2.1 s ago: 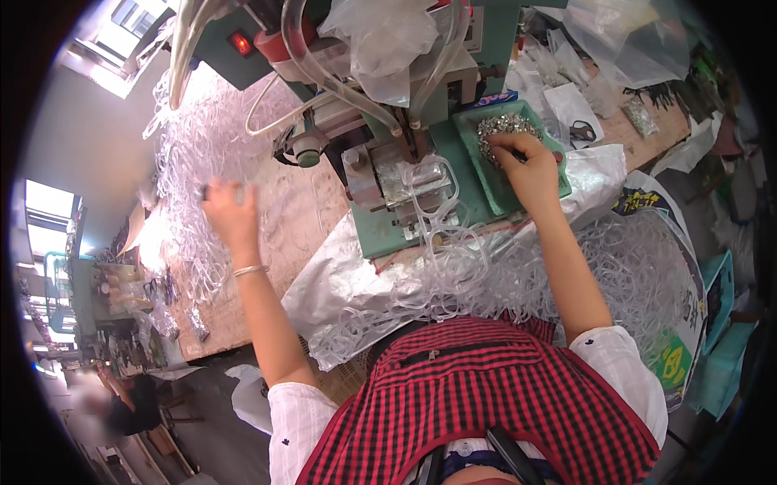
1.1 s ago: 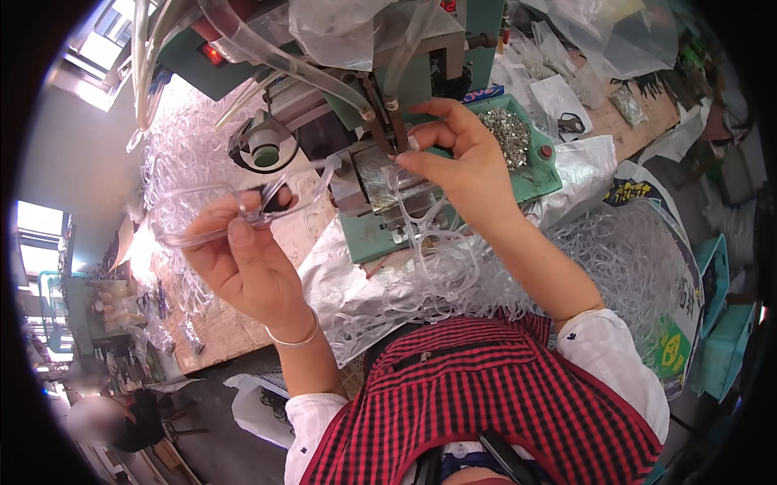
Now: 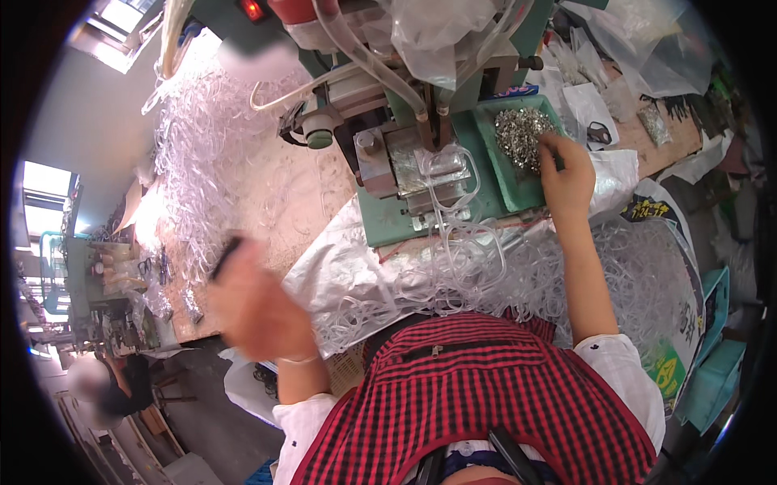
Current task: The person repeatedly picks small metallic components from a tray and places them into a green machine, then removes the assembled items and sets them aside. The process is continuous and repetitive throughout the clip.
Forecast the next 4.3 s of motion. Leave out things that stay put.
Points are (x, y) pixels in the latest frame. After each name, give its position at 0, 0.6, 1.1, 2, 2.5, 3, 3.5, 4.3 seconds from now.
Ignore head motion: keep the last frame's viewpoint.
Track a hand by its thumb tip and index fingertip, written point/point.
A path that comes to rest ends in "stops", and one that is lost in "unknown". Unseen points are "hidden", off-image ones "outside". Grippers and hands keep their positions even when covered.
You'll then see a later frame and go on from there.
clear plastic eyeglass frame: hidden (276, 206) (303, 186) (469, 204) (443, 208) (443, 208) (443, 208) hidden
clear plastic eyeglass frame: hidden hidden hidden hidden hidden hidden (269, 185) (281, 144)
left hand: (265, 260)/(268, 251) (267, 196)/(264, 191) (295, 193)/(292, 191) (447, 223)/(452, 229) (275, 189)/(282, 184) (251, 183)/(254, 177) (273, 197)/(272, 194) (266, 171)/(242, 161)
right hand: (545, 147)/(545, 141) (563, 182)/(565, 172) (445, 150)/(459, 121) (518, 143)/(524, 133) (523, 138)/(527, 137) (525, 152)/(527, 143) (526, 152)/(530, 144) (431, 152)/(440, 127)

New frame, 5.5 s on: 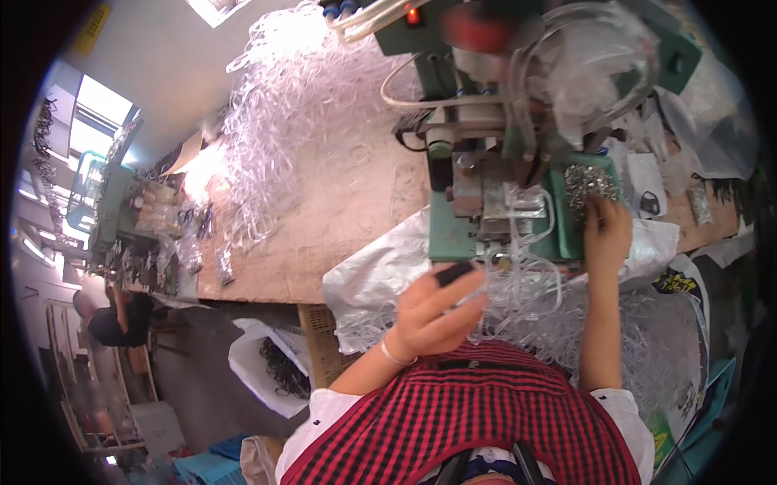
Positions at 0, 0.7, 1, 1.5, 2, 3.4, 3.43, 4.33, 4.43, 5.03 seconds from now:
clear plastic eyeglass frame: hidden (323, 190) (369, 170) (404, 119) (529, 243) (522, 247) (522, 247) hidden hidden hidden
clear plastic eyeglass frame: hidden hidden hidden hidden hidden (362, 171) (359, 175) (541, 236) (541, 238) (535, 246)
left hand: (472, 304)/(482, 295) (330, 196)/(314, 191) (370, 175)/(369, 173) (397, 136)/(391, 124) (512, 259)/(521, 260) (369, 184)/(366, 180) (368, 185)/(364, 182) (513, 257)/(517, 261) (514, 256)/(517, 259) (407, 239)/(404, 226)
right hand: (594, 205)/(595, 198) (617, 242)/(618, 231) (539, 182)/(550, 153) (519, 186)/(534, 141) (595, 229)/(605, 210) (541, 184)/(550, 157) (536, 187)/(549, 157) (632, 202)/(642, 189) (636, 210)/(643, 201) (614, 200)/(616, 196)

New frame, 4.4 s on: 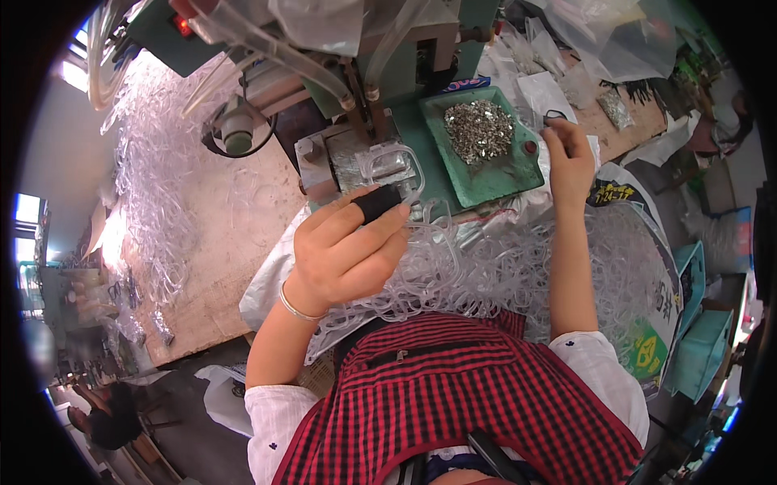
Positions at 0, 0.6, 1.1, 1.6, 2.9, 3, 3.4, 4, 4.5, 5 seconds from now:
clear plastic eyeglass frame: hidden hidden hidden (231, 200) (408, 215) (408, 215) (408, 215) (408, 215) hidden hidden
clear plastic eyeglass frame: hidden hidden hidden hidden hidden hidden (240, 204) (255, 209) (313, 195) (411, 208)
left hand: (395, 230)/(397, 235) (279, 251)/(267, 241) (228, 188)/(223, 184) (226, 200)/(224, 202) (246, 244)/(244, 233) (237, 234)/(244, 222) (230, 215)/(230, 209) (245, 216)/(243, 214) (299, 213)/(288, 203) (396, 234)/(403, 229)
right hand: (540, 132)/(546, 121) (511, 129)/(512, 125) (520, 157)/(520, 149) (395, 147)/(404, 104) (494, 129)/(491, 119) (484, 128)/(481, 117) (530, 172)/(531, 162) (392, 148)/(403, 100) (408, 162)/(407, 114) (487, 136)/(490, 129)

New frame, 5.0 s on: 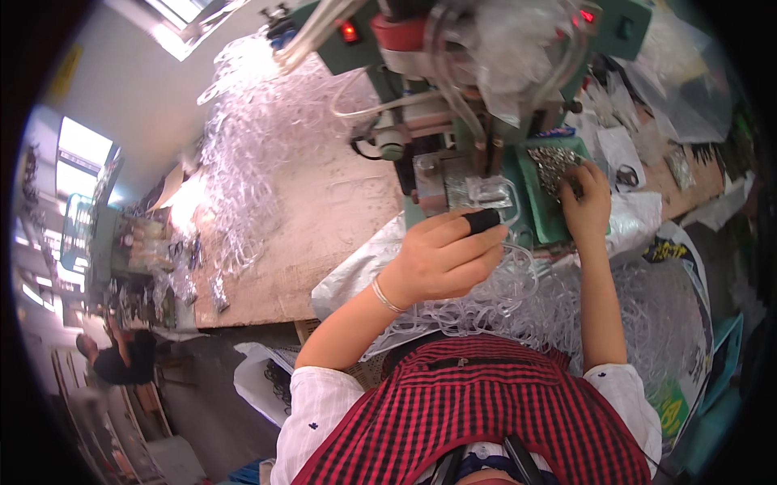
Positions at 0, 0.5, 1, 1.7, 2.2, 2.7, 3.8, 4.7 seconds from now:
clear plastic eyeglass frame: hidden hidden hidden (362, 190) (491, 215) (491, 224) (371, 199) (434, 247)
left hand: (486, 253)/(495, 249) (332, 173)/(321, 174) (364, 197)/(355, 198) (347, 192)/(339, 187) (480, 242)/(487, 237) (481, 239)/(484, 241) (356, 222)/(355, 219) (431, 257)/(413, 261)
right hand: (567, 182)/(571, 177) (566, 176)/(568, 168) (608, 228)/(610, 220) (484, 178)/(498, 133) (569, 173)/(574, 152) (572, 205)/(575, 199) (488, 184)/(503, 167) (481, 185)/(506, 184)

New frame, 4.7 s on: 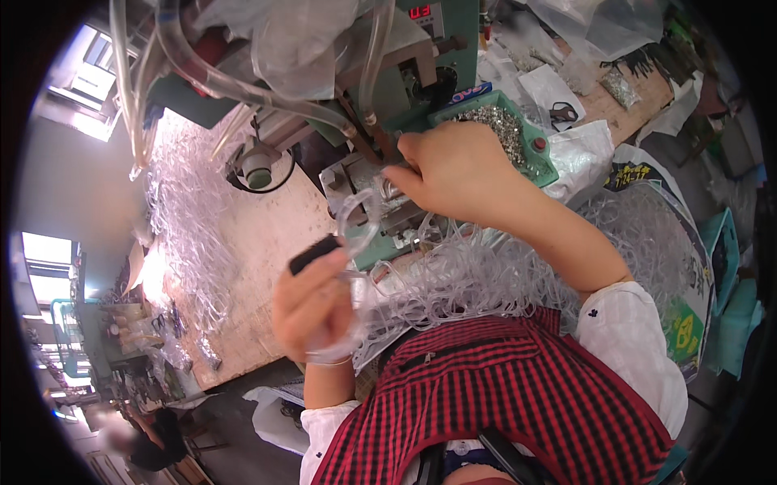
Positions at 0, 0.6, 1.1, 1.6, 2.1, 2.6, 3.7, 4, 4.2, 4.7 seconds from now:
clear plastic eyeglass frame: (352, 261) (431, 216) (432, 221) (432, 221) (432, 221) hidden hidden hidden hidden hidden
clear plastic eyeglass frame: hidden hidden hidden hidden (274, 235) (268, 230) (247, 159) (253, 183) (388, 237) (440, 212)
left hand: (349, 273)/(331, 283) (421, 247)/(422, 242) (254, 211)/(247, 196) (291, 238)/(282, 217) (264, 242)/(263, 236) (274, 228)/(273, 237) (222, 183)/(215, 173) (247, 212)/(228, 218) (382, 260)/(372, 260) (424, 246)/(423, 245)
right hand: (393, 176)/(421, 165) (478, 143)/(478, 127) (487, 129)/(486, 124) (520, 162)/(518, 153) (408, 159)/(410, 120) (392, 164)/(394, 124) (395, 167)/(401, 110) (399, 175)/(395, 115) (428, 163)/(412, 109) (515, 162)/(516, 142)

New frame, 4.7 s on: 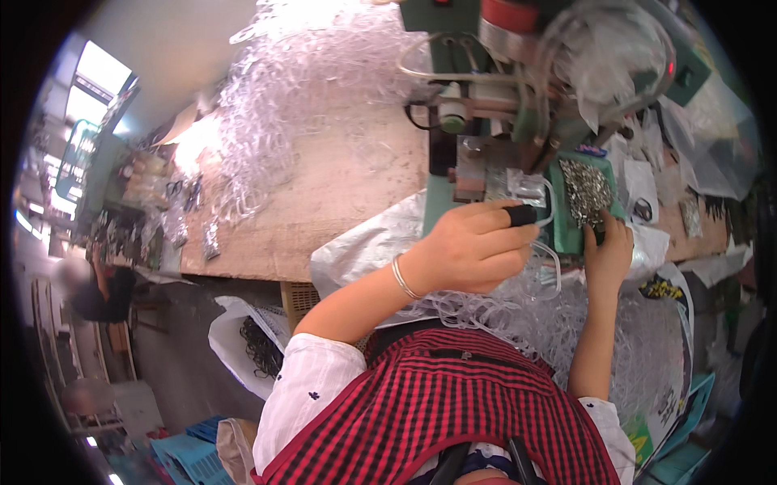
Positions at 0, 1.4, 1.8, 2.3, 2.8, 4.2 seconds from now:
clear plastic eyeglass frame: (537, 233) (517, 240) hidden hidden hidden hidden
clear plastic eyeglass frame: hidden (363, 174) (368, 103) (531, 233) (536, 237) hidden
clear plastic eyeglass frame: hidden hidden hidden (381, 164) (362, 171) (369, 102)
left hand: (515, 254)/(522, 252) (363, 163)/(361, 160) (406, 118)/(396, 101) (515, 252)/(524, 250) (361, 177)/(368, 168) (408, 111)/(426, 96)
right hand: (592, 228)/(602, 213) (529, 176)/(550, 142) (526, 180)/(544, 141) (588, 234)/(595, 219) (586, 200)/(591, 195) (530, 186)/(544, 145)

